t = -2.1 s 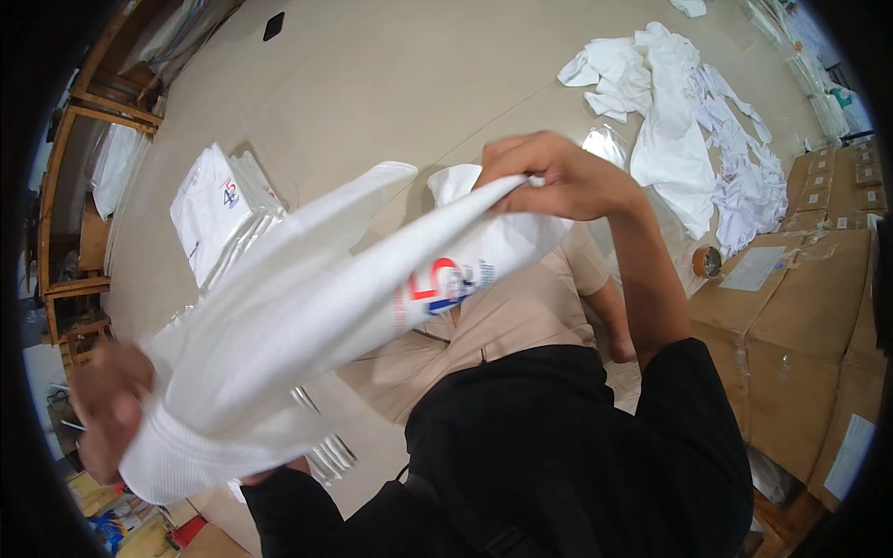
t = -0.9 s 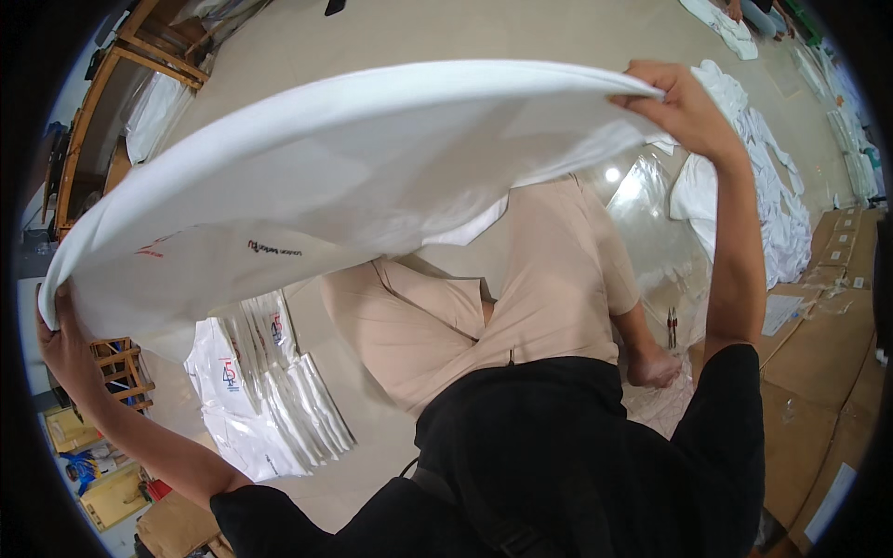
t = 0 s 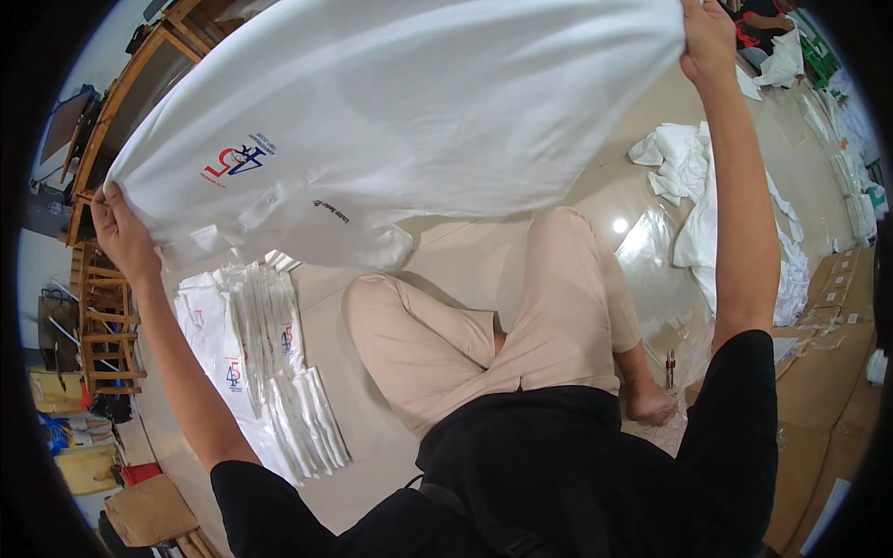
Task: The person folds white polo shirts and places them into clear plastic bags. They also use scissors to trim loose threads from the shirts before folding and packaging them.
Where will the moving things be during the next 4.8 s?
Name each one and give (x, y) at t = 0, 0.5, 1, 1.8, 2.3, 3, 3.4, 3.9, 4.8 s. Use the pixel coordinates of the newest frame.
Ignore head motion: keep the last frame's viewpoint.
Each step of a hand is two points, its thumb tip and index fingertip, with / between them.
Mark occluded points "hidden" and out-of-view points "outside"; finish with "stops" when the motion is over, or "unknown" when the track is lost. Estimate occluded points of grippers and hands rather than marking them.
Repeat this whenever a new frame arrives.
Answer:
white polo shirt with logo: (412, 119) (496, 312) (501, 322) (480, 319) (490, 322) (488, 322) (478, 314) (476, 312) (485, 334)
left hand: (111, 187)/(120, 180) (320, 400)/(317, 386) (330, 410)/(324, 396) (417, 354)/(388, 320) (352, 269)/(352, 281) (345, 257)/(352, 267) (313, 242)/(322, 240) (284, 320)/(286, 305) (337, 393)/(339, 395)
right hand: outside (660, 252)/(662, 262) (656, 276)/(663, 284) (509, 275)/(510, 269) (521, 240)/(520, 231) (573, 155)/(581, 154) (524, 206)/(546, 208) (630, 210)/(632, 204) (405, 361)/(410, 339)

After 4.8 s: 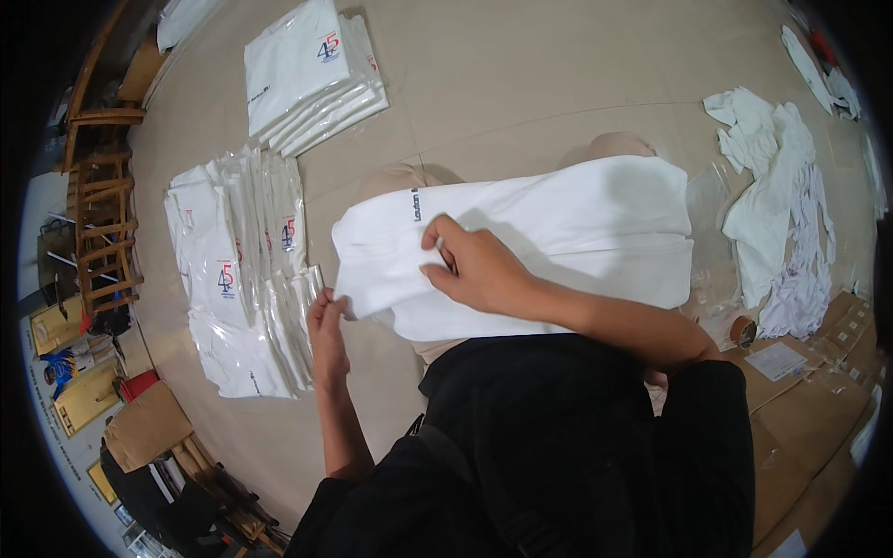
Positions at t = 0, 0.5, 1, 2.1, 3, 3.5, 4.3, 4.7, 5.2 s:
white polo shirt with logo: (523, 251) (518, 256) (526, 251) (549, 244) (562, 247) (562, 249) (559, 254) (567, 246) (545, 243)
left hand: (342, 297)/(344, 299) (335, 255)/(341, 256) (319, 217)/(331, 218) (418, 192)/(406, 162) (587, 243)/(580, 226) (613, 209)/(601, 199) (663, 183)/(650, 160) (668, 171)/(671, 181) (656, 181)/(650, 168)
right hand: (428, 271)/(437, 244) (586, 240)/(572, 229) (673, 241)/(667, 227) (695, 195)/(692, 191) (695, 174)/(690, 196) (691, 205)/(696, 206) (680, 285)/(669, 272) (669, 303)/(674, 284) (659, 315)/(656, 298)

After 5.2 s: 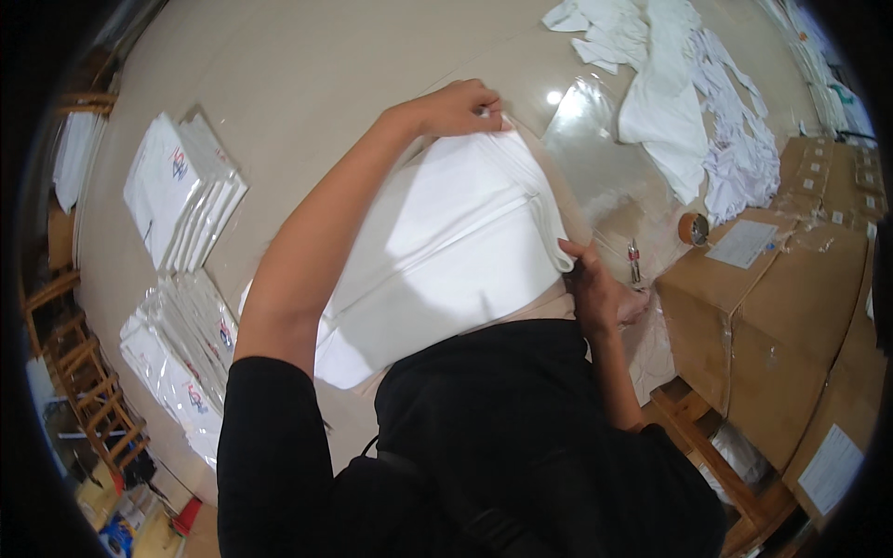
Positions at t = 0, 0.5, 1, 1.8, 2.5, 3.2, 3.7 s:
white polo shirt with logo: (419, 251) (410, 265) (404, 268) (320, 202) (319, 287) (264, 303) (442, 234)
left hand: (501, 132)/(494, 121) (514, 117)/(494, 110) (500, 125)/(499, 121) (208, 107)/(208, 88) (295, 327)/(273, 313) (219, 320)/(203, 313) (270, 182)/(282, 187)
right hand: (574, 261)/(563, 245) (565, 241)/(560, 229) (576, 234)/(571, 223) (410, 58)/(425, 37) (364, 387)/(359, 380) (320, 271)/(293, 253) (668, 137)/(644, 113)

